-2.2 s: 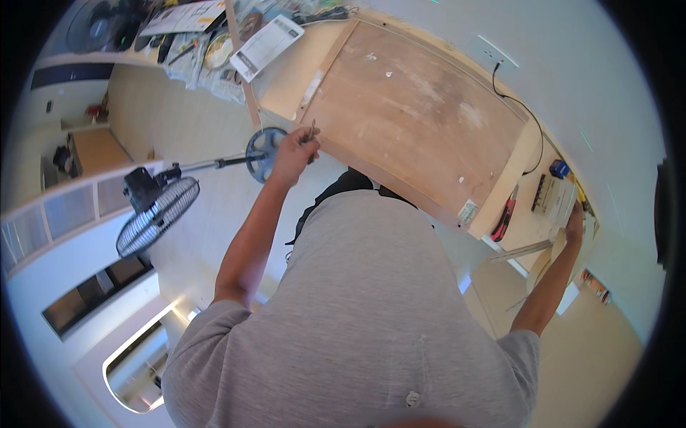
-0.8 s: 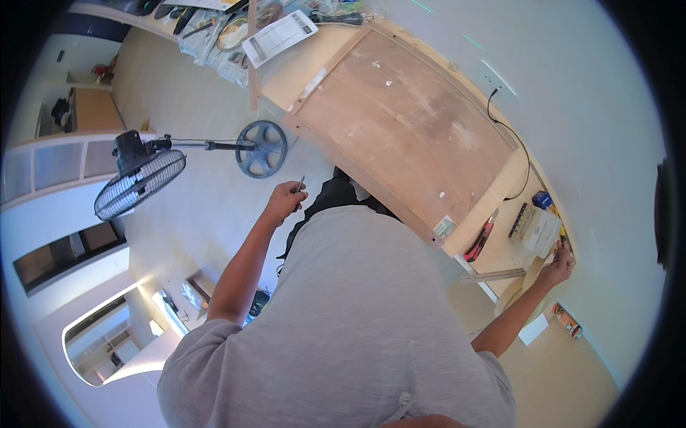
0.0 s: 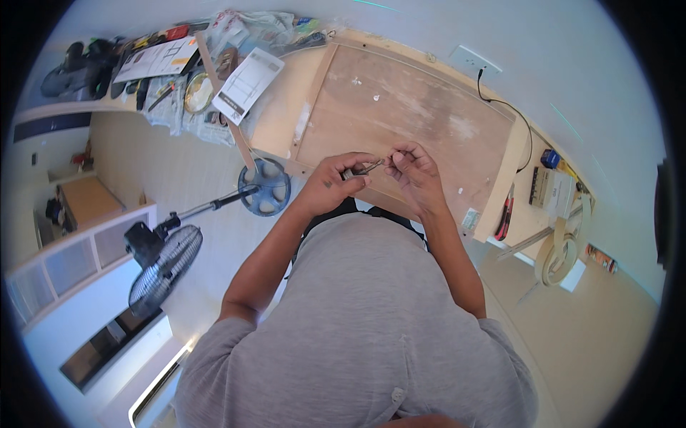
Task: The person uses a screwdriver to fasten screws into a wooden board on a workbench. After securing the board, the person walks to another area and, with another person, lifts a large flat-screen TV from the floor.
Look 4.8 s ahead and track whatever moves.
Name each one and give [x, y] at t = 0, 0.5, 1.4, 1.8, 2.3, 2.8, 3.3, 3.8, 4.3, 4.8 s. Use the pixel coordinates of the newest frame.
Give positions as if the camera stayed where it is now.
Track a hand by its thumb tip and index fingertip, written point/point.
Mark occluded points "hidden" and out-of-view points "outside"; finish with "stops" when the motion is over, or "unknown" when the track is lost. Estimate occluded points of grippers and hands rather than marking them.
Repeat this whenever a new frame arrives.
stubby black-handled screwdriver: [359, 170] [307, 135] [301, 64] [314, 55] [319, 55] [324, 55] [304, 55] [316, 56] [314, 55] [301, 54]
small screw: [382, 160] [328, 131] [306, 69] [318, 61] [325, 59] hidden hidden hidden hidden hidden
left hand: [368, 180]/[375, 159] [311, 146]/[322, 130] [301, 68]/[297, 63] [311, 59]/[309, 53] [314, 54]/[314, 50] [313, 55]/[313, 53] [315, 56]/[311, 57] [309, 57]/[312, 53] [307, 55]/[309, 52] [309, 55]/[306, 57]
right hand: [397, 156]/[394, 148] [336, 128]/[337, 123] [308, 70]/[311, 68] [312, 69]/[318, 63] [319, 81]/[324, 72] [322, 67]/[320, 62] [318, 68]/[320, 63] [319, 87]/[325, 72] [301, 101]/[312, 81] [302, 99]/[312, 81]

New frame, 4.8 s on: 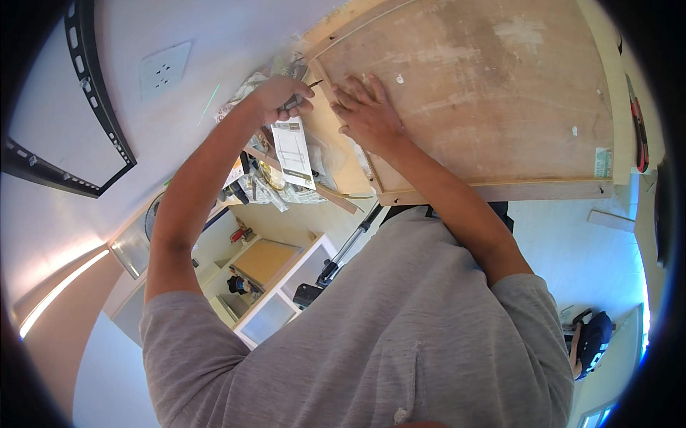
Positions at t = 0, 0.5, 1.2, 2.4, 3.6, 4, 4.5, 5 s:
stubby black-handled screwdriver: [299, 97] [309, 84] [312, 83] [300, 87] [317, 80] [303, 90] [313, 82] [313, 82]
left hand: [306, 91]/[308, 93] [311, 90]/[309, 84] [311, 82]/[310, 79] [307, 79]/[312, 78] [309, 89]/[310, 77] [308, 85]/[308, 90] stops
right hand: [344, 128]/[336, 104] [344, 129]/[336, 104] [345, 108]/[332, 84] [347, 104]/[335, 84] [344, 114]/[334, 89] [347, 117]/[333, 89] [349, 117]/[333, 97] [349, 117]/[334, 97]

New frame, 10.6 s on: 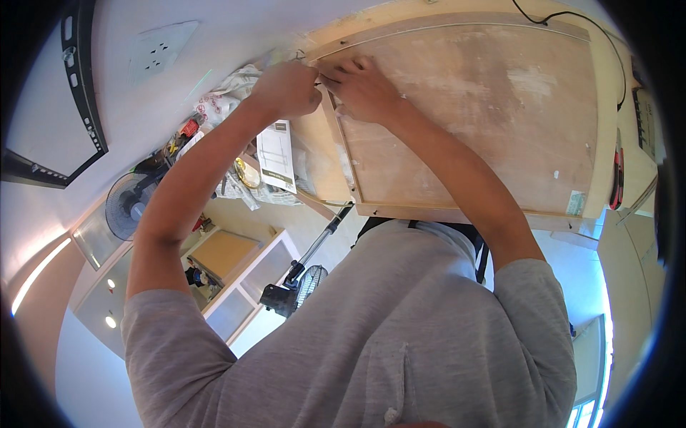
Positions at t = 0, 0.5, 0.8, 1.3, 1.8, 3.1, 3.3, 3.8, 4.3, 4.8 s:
stubby black-handled screwdriver: [316, 83] [311, 87] [299, 93] [295, 98] [292, 99] [305, 91] [309, 90] [316, 88] [309, 88] [297, 97]

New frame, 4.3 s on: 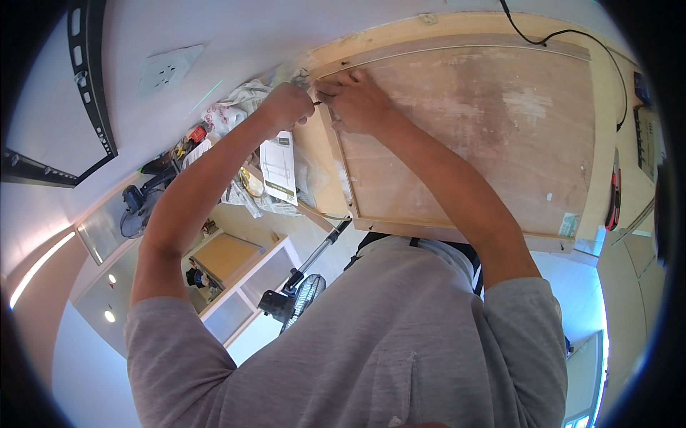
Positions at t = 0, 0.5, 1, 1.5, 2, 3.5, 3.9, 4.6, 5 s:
stubby black-handled screwdriver: [312, 105] [300, 113] [300, 114] [312, 104] [312, 103] [308, 105] [312, 103] [303, 97] [317, 128]
left hand: [309, 115]/[310, 109] [308, 109]/[309, 110] [311, 109]/[309, 108] [312, 113]/[310, 104] [302, 118]/[304, 104] [309, 108]/[307, 108] [309, 111]/[306, 104] [291, 105]/[300, 90] [318, 110]/[314, 108]
right hand: [338, 119]/[325, 98] [338, 121]/[324, 99] [337, 120]/[324, 98] [335, 119]/[324, 97] [335, 118]/[325, 98] [336, 119]/[323, 99] [337, 119]/[323, 96] [339, 117]/[321, 90] [353, 66]/[343, 49]

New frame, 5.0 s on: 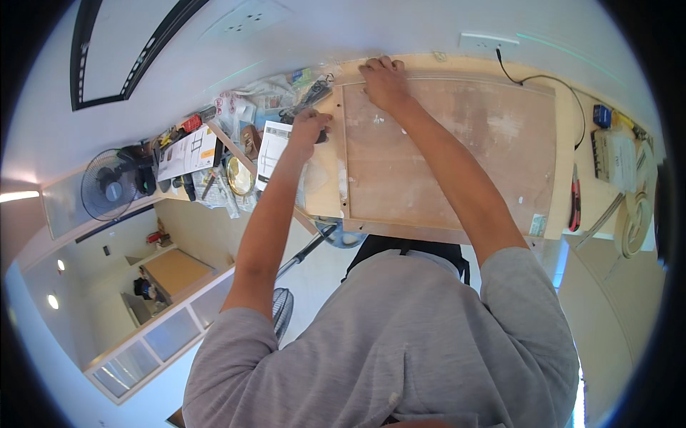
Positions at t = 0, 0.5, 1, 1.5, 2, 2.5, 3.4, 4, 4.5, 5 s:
stubby black-handled screwdriver: [322, 133] [323, 123] [332, 119] [333, 125] [332, 129] [325, 213] [326, 229] [331, 227] [328, 209] [330, 198]
framed wooden board: [448, 152] [446, 145] [451, 144] [453, 144] [456, 140] [450, 146] stops
left hand: [327, 117]/[323, 115] [328, 100]/[339, 100] [337, 98]/[343, 99] [339, 102]/[343, 105] [335, 107]/[340, 111] [337, 210]/[340, 211] [349, 216]/[349, 213] [338, 233]/[331, 218] [331, 215]/[325, 204] [332, 206]/[329, 195]
right hand: [367, 86]/[362, 70] [373, 76]/[371, 66] [373, 72]/[371, 63] [373, 76]/[372, 67] [383, 72]/[381, 62] [375, 167]/[359, 157] [376, 172]/[358, 162] [392, 201]/[379, 186] [372, 180]/[357, 168] [350, 177]/[337, 170]

